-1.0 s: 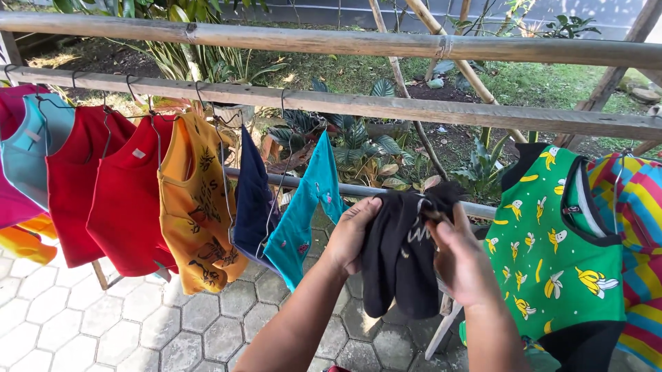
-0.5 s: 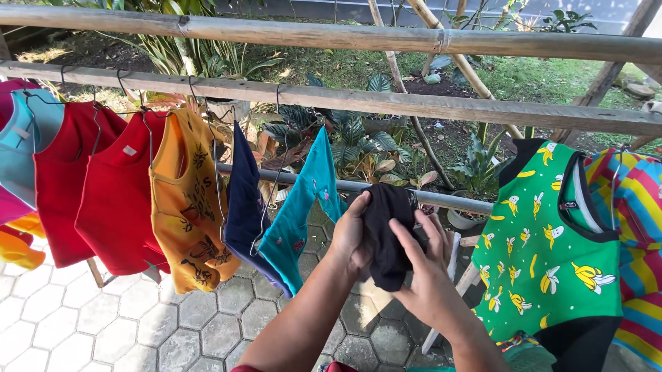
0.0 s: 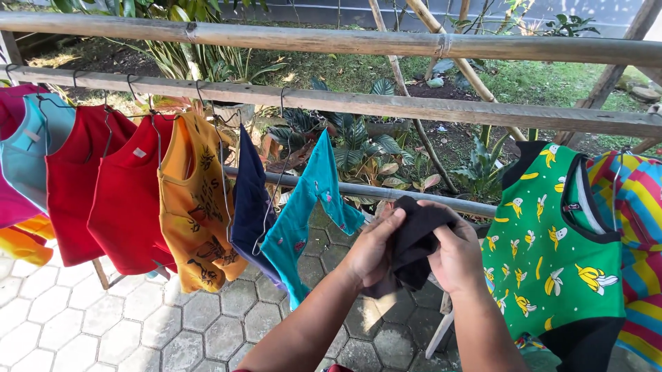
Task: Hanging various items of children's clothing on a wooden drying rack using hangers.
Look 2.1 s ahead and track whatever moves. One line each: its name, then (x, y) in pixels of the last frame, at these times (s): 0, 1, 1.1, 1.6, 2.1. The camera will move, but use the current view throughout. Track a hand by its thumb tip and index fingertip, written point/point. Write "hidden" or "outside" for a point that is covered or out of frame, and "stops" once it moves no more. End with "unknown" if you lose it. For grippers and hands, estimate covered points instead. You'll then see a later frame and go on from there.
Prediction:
black children's garment: (412, 244) (396, 263) (392, 269) (392, 253) (396, 247)
left hand: (398, 212)/(414, 210) (382, 205)/(405, 218) (383, 204)/(408, 216) (395, 222)/(410, 209) (371, 206)/(389, 177)
right hand: (431, 222)/(422, 206) (444, 209)/(436, 199) (439, 211)/(434, 199) (389, 249)/(402, 220) (423, 232)/(416, 221)

